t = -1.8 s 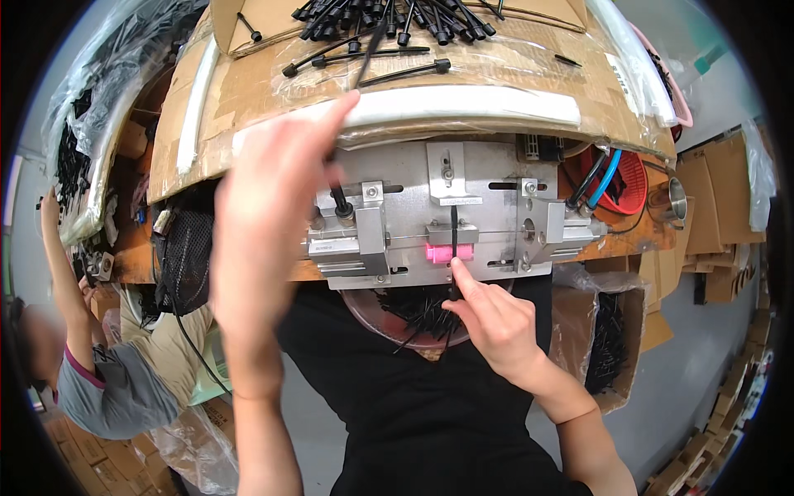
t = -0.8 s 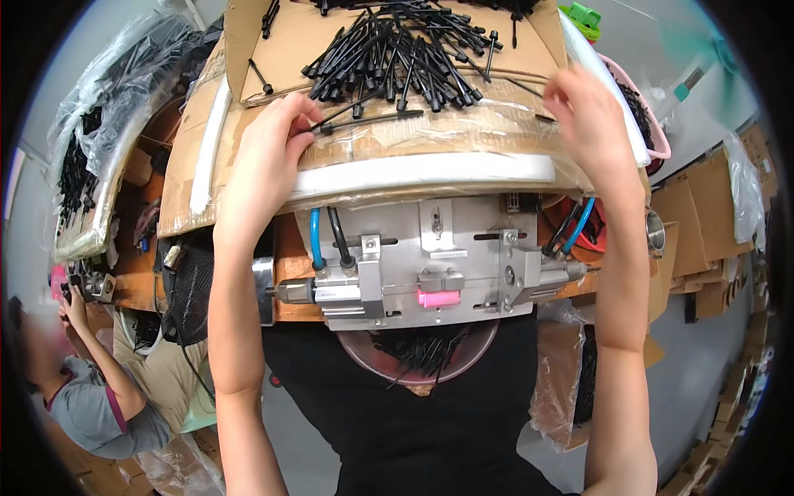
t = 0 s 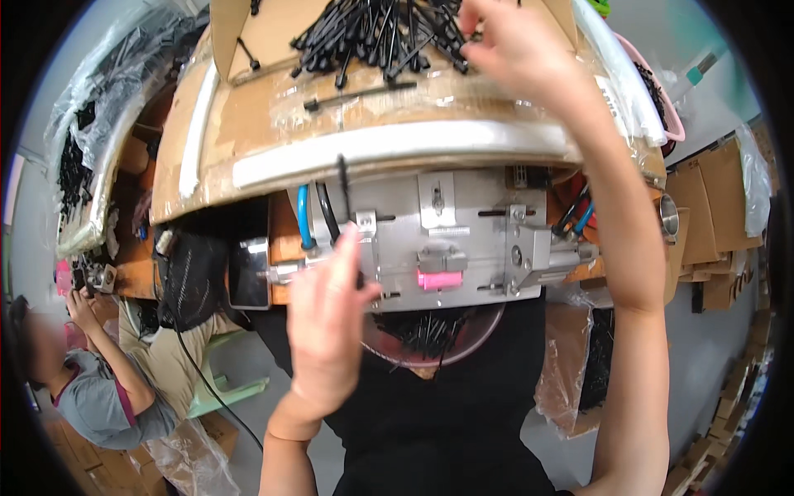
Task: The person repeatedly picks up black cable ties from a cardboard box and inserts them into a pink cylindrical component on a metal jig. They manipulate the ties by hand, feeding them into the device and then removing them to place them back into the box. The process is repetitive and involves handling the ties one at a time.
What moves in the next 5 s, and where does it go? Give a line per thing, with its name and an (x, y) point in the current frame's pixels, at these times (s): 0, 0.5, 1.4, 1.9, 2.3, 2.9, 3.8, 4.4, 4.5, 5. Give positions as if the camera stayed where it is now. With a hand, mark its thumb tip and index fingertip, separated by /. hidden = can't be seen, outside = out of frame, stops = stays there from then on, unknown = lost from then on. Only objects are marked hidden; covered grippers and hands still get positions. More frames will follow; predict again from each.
black plastic wand: (347, 208) (445, 262) hidden hidden hidden hidden hidden hidden hidden hidden
black plastic wand: hidden (679, 110) (430, 274) hidden hidden hidden hidden hidden hidden hidden
black plastic wand: (360, 94) (360, 94) (334, 114) (428, 273) (433, 267) hidden hidden hidden hidden hidden
black plastic wand: hidden hidden hidden hidden (570, 187) (444, 271) hidden hidden hidden hidden
black plastic wand: hidden (384, 84) (384, 84) (384, 84) (384, 84) (392, 105) (437, 265) hidden hidden hidden
black plastic wand: hidden hidden hidden (484, 78) (484, 78) (484, 78) (580, 210) (444, 276) stops
left hand: (359, 285)/(354, 228) (441, 318)/(448, 269) (292, 152)/(309, 139) (432, 332)/(436, 287) (431, 324)/(444, 276) (384, 196)/(406, 147) (435, 321)/(439, 272) (404, 96)/(399, 77) (379, 114)/(374, 95) (357, 203)/(360, 174)
right hand: (467, 40)/(473, 30) (625, 152)/(622, 133) (475, 152)/(465, 129) (577, 84)/(564, 61) (526, 282)/(543, 250) (443, 329)/(450, 273) (539, 285)/(551, 263) (442, 326)/(446, 281) (439, 324)/(443, 280) (441, 332)/(442, 280)

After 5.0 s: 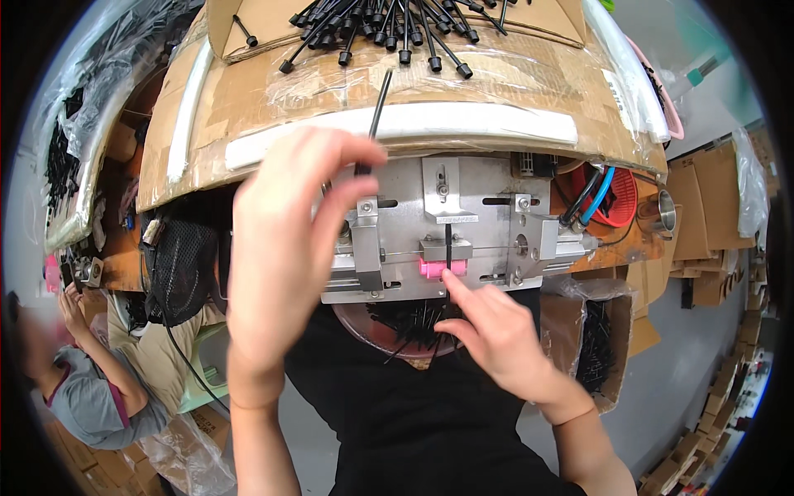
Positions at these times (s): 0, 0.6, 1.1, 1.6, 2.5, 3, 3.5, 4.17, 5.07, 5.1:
black plastic wand: (376, 120) (470, 250) hidden hidden hidden hidden hidden hidden hidden hidden
black plastic wand: hidden (530, 50) (654, 61) hidden hidden hidden hidden hidden hidden hidden
black plastic wand: hidden (445, 36) (460, 38) (449, 257) (445, 256) hidden hidden hidden hidden hidden
black plastic wand: hidden hidden (536, 50) (621, 66) (489, 264) (447, 258) hidden hidden hidden hidden
black plastic wand: hidden hidden hidden hidden hidden (398, 29) (408, 45) (401, 64) (375, 196) (380, 200)
black plastic wand: hidden hidden hidden hidden hidden hidden (511, 25) (512, 57) stops
black plastic wand: hidden hidden hidden hidden hidden hidden hidden (463, 9) (666, 101) (666, 107)
left hand: (362, 185)/(366, 154) (459, 304)/(475, 253) (412, 69)/(441, 52) (431, 323)/(450, 270) (431, 326)/(440, 267) (389, 318)/(398, 250) (409, 93)/(411, 74) (336, 91)/(375, 71) (371, 271)/(387, 231) (393, 311)/(416, 271)
right hand: (444, 324)/(446, 270) (542, 106)/(543, 78) (657, 54)/(664, 59) (621, 94)/(607, 71) (474, 320)/(486, 271) (455, 314)/(448, 267) (534, 55)/(536, 50) (488, 10)/outside (662, 146)/(652, 122) (666, 163)/(657, 137)

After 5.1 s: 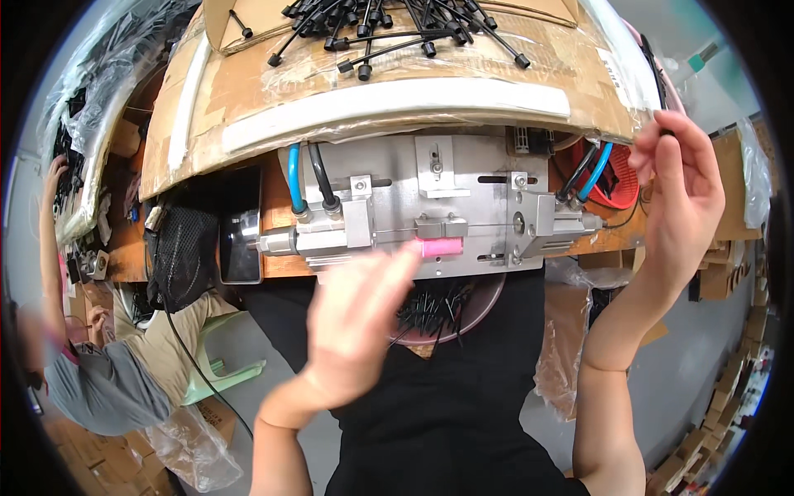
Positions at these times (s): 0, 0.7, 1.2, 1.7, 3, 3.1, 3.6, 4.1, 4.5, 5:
black plastic wand: (375, 176) (449, 247) hidden hidden hidden hidden hidden hidden hidden hidden
black plastic wand: (499, 41) (499, 41) (499, 41) (592, 26) hidden hidden hidden hidden hidden hidden
black plastic wand: (655, 79) (502, 235) (446, 239) hidden hidden hidden hidden hidden hidden hidden
black plastic wand: hidden hidden (332, 39) (444, 240) hidden hidden hidden hidden hidden hidden
black plastic wand: (390, 51) (390, 51) (390, 51) (390, 51) (440, 237) (444, 231) hidden hidden hidden hidden
black plastic wand: hidden hidden hidden hidden (371, 50) (371, 50) (396, 37) (429, 226) (443, 232) hidden
black plastic wand: hidden hidden hidden hidden hidden hidden outside (605, 28) (639, 94) (445, 241)
black plastic wand: hidden hidden hidden hidden hidden hidden hidden (358, 52) (358, 52) (370, 65)
left hand: (389, 287)/(410, 244) (372, 171)/(409, 118) (309, 64)/(330, 29) (442, 299)/(447, 251) (431, 300)/(443, 248) (431, 297)/(446, 243) (395, 51)/(396, 33) (422, 296)/(433, 239) (427, 296)/(447, 242) (382, 81)/(381, 68)
right hand: (658, 134)/(649, 109) (477, 297)/(491, 251) (447, 299)/(446, 241) (620, 47)/(612, 42) outside outside outside (613, 29)/(603, 9) (635, 158)/(638, 126) (446, 295)/(448, 251)

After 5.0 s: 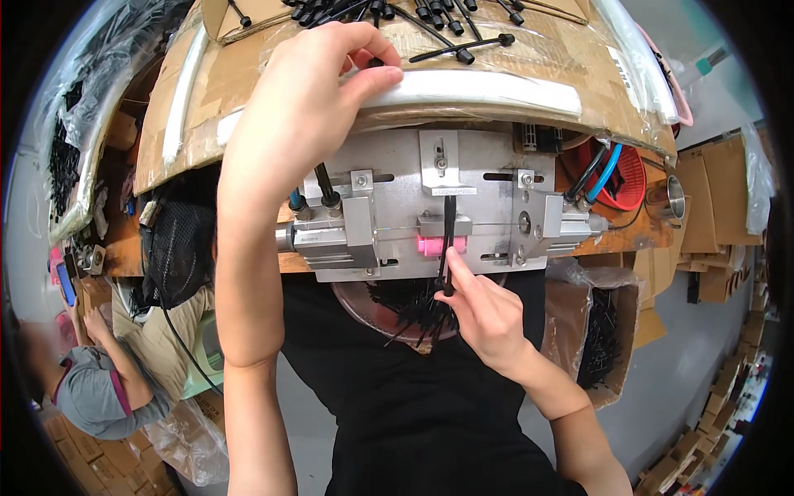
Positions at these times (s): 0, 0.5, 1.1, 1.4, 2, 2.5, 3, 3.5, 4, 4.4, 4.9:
black plastic wand: (449, 242) (445, 243) (426, 246) (426, 246) hidden hidden hidden hidden hidden hidden hidden
black plastic wand: (375, 56) (331, 17) (281, 133) (273, 141) (445, 232) (456, 243) hidden hidden hidden hidden hidden
black plastic wand: hidden hidden hidden hidden (539, 284) (533, 302) (518, 315) (509, 316) (506, 320) (513, 327) (482, 341)
left hand: (387, 73)/(386, 59) (280, 18)/(315, 16) (281, 210)/(276, 164) (271, 218)/(268, 174) (430, 298)/(447, 241) (462, 342)/(469, 314) (490, 398)/(472, 370) (482, 396)/(476, 384) (481, 399)/(477, 394) (464, 378)/(477, 372) (447, 315)/(464, 328)
right hand: (447, 294)/(451, 251) (445, 294)/(444, 250) (470, 329)/(467, 318) (442, 304)/(436, 300) (539, 294)/(522, 288) (528, 322)/(516, 310) (512, 338)/(507, 324) (493, 347)/(506, 329) (489, 351)/(509, 335) (484, 365)/(507, 351) (470, 373)/(495, 362)

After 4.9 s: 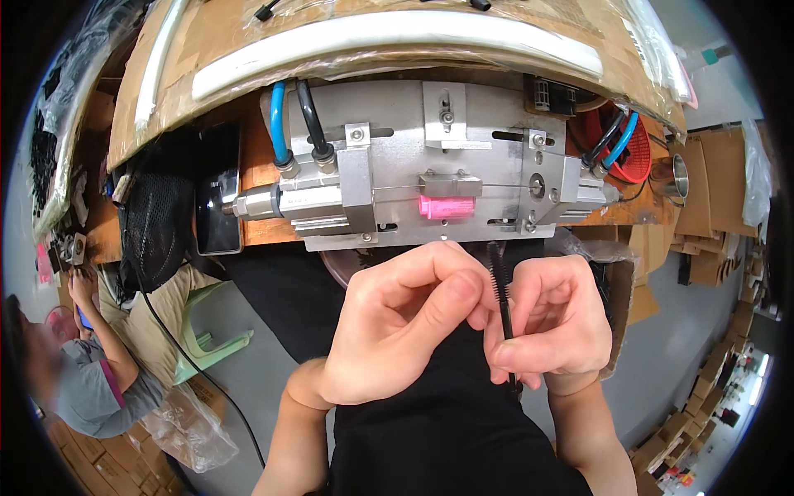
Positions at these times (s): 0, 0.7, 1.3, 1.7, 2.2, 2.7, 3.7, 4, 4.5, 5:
black plastic wand: (505, 316) (518, 324) (554, 329) (554, 332) (542, 300) (618, 167) hidden hidden hidden hidden
black plastic wand: hidden hidden hidden hidden hidden hidden (330, 14) (378, 132) (446, 190) hidden
black plastic wand: outside outside outside outside outside outside outside outside (716, 93) (449, 206)
left hand: (466, 286)/(483, 301) (504, 320)/(505, 311) (539, 313)/(535, 317) (546, 322)/(530, 325) (532, 304)/(523, 301) (480, 262)/(490, 232) (276, 49)/(284, 33) (387, 237)/(386, 154) (445, 259)/(453, 202) (369, 5)/outside
right hand: (491, 354)/(517, 340) (500, 362)/(526, 343) (549, 355)/(562, 344) (538, 364)/(559, 348) (527, 319)/(555, 320) (614, 181)/(618, 180) (517, 4)/outside (649, 13)/outside (697, 175)/(690, 135) (444, 268)/(448, 216)

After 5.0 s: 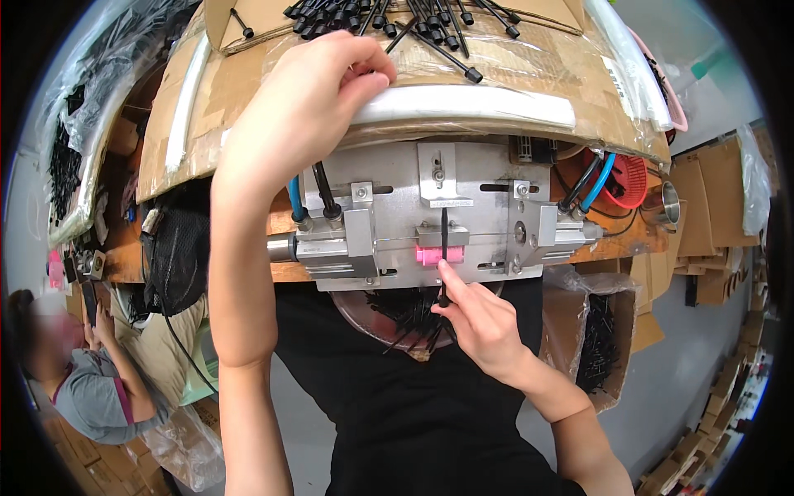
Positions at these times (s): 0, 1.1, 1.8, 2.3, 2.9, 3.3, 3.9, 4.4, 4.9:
black plastic wand: (396, 41) (451, 257) hidden hidden hidden hidden hidden hidden hidden
black plastic wand: (444, 55) (477, 254) (444, 259) hidden hidden hidden hidden hidden hidden
black plastic wand: hidden hidden (401, 179) (447, 243) hidden hidden hidden hidden hidden
black plastic wand: hidden hidden hidden hidden (394, 50) (389, 67) (444, 238) (449, 248) hidden
black plastic wand: hidden hidden hidden hidden (473, 32) (520, 1) (648, 95) (487, 247) (446, 251)
left hand: (375, 78)/(378, 63) (390, 72)/(410, 39) (394, 288)/(414, 212) (427, 309)/(447, 252) (401, 82)/(402, 67) (387, 125)/(390, 98) (428, 305)/(445, 253) (402, 184)/(423, 115) (353, 177)/(363, 146)
right hand: (442, 306)/(443, 261) (475, 307)/(464, 277) (484, 296)/(497, 241) (518, 289)/(533, 243) (501, 49)/(505, 39) (552, 29)/(554, 13) (668, 134)/(647, 97) (474, 298)/(487, 254) (478, 279)/(477, 230)

